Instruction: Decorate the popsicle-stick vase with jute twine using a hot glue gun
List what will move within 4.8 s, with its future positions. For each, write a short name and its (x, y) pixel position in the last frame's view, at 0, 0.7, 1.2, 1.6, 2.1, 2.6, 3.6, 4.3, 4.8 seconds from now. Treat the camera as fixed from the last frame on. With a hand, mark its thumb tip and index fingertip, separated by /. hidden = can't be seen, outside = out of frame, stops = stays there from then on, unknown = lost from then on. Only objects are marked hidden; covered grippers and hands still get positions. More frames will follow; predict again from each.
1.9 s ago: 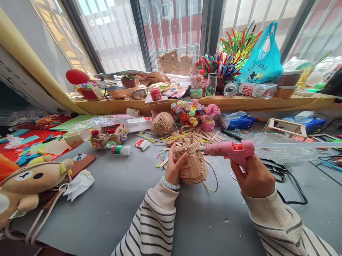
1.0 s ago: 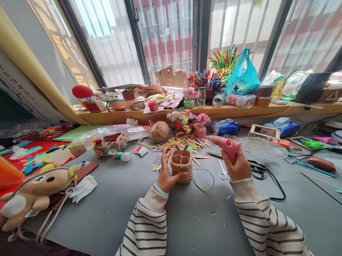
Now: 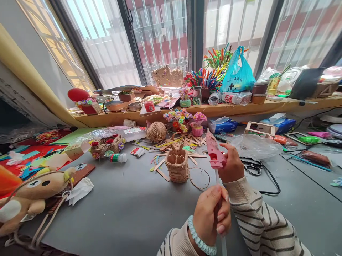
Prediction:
twine-wrapped popsicle-stick vase: (177, 166) (177, 166) (177, 166) (177, 166) (177, 166) (177, 165) (185, 161) stops
pink hot glue gun: (214, 151) (213, 150) (213, 148) (213, 148) (213, 149) (225, 143) (226, 141) (214, 150) (213, 150)
left hand: (219, 185)/(227, 199) (211, 175)/(215, 187) (211, 173)/(215, 182) (208, 173)/(213, 180) (209, 169)/(226, 178) (182, 171)/(161, 154) (182, 160)/(184, 149) stops
right hand: (213, 154)/(220, 145) (219, 158)/(216, 149) (212, 155)/(215, 148) (211, 155)/(216, 148) (213, 154)/(215, 146) (224, 146)/(224, 152) (222, 149)/(223, 150) (208, 156)/(217, 156) (207, 156)/(217, 151)

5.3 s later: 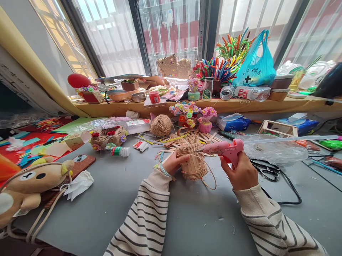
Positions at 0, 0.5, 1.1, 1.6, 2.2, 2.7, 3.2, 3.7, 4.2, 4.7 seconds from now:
pink hot glue gun: (227, 149) (228, 149) (228, 149) (229, 148) (231, 148) (231, 148) (230, 148) (230, 149) (231, 151) (237, 149)
right hand: (222, 157)/(231, 149) (224, 156)/(232, 152) (225, 157)/(232, 155) (227, 156)/(233, 153) (228, 155)/(235, 149) (228, 155)/(235, 150) (229, 155)/(234, 152) (230, 155)/(238, 150) (230, 155)/(237, 150) (231, 154)/(242, 146)

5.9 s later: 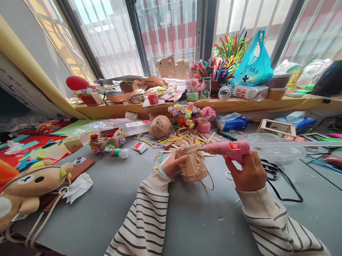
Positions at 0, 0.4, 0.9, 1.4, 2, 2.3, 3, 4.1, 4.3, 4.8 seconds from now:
twine-wrapped popsicle-stick vase: (192, 162) (192, 162) (192, 162) (192, 163) (187, 155) (186, 154) (183, 152) (192, 168) (192, 168) (193, 171)
pink hot glue gun: (231, 149) (233, 149) (232, 149) (231, 149) (240, 142) (230, 150) (225, 156) (218, 154) stops
strand of jute twine: (213, 183) (213, 183) (213, 183) (213, 183) (201, 179) (198, 179) (191, 177) (214, 180) (215, 177) (214, 159)
left hand: (187, 157)/(192, 149) (187, 158)/(192, 149) (187, 157)/(192, 149) (187, 157)/(191, 150) (177, 151)/(186, 146) unknown
right hand: (226, 154)/(237, 148) (227, 155)/(238, 148) (226, 155)/(237, 148) (226, 154)/(236, 148) (231, 149)/(241, 154) (226, 155)/(234, 158) (225, 156)/(232, 156) (229, 159)/(224, 166) (225, 161)/(223, 164) (223, 159)/(222, 160)

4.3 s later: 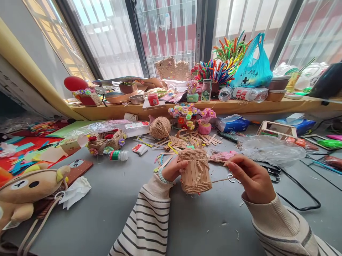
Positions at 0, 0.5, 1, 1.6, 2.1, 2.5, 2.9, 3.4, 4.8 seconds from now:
twine-wrapped popsicle-stick vase: (194, 171) (195, 174) (196, 179) (197, 178) (198, 179) (197, 177) (199, 175) (199, 176) (200, 177)
strand of jute twine: (220, 181) (218, 162) (219, 160) (217, 161) (216, 163) (217, 164) (215, 164) (216, 165) (218, 166)
left hand: (188, 162)/(197, 152) (188, 165)/(198, 152) (189, 170)/(200, 155) (187, 171)/(198, 152) (188, 174)/(200, 151) (190, 171)/(198, 150) (196, 176)/(195, 146) stops
right hand: (229, 164)/(227, 167) (227, 162)/(226, 162) (228, 160)/(226, 160) (224, 161)/(223, 161) (221, 162)/(220, 163) (223, 160)/(222, 156) (214, 170)/(217, 162) (211, 171)/(218, 165) (213, 169)/(219, 164)

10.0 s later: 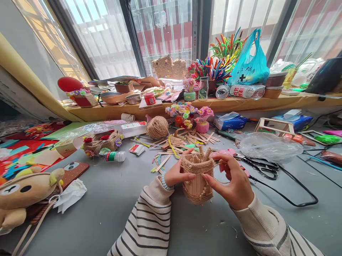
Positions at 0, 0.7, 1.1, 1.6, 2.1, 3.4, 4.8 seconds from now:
twine-wrapped popsicle-stick vase: (198, 178) (198, 178) (197, 177) (196, 178) (196, 177) (183, 155) (186, 161)
small silver scissors: hidden hidden hidden hidden hidden (231, 173) (225, 154)
strand of jute twine: (216, 164) (217, 164) (216, 164) (215, 164) (215, 164) (203, 169) (210, 167)
left hand: (196, 178)/(198, 147) (196, 178)/(198, 148) (194, 174)/(195, 147) (191, 176)/(194, 147) (191, 175)/(195, 147) (172, 147)/(182, 145) (178, 156)/(184, 142)
right hand: (206, 174)/(213, 159) (206, 173)/(213, 159) (208, 171)/(214, 158) (215, 165)/(216, 165) (212, 167)/(216, 166) (233, 170)/(239, 177) (221, 162)/(221, 165)

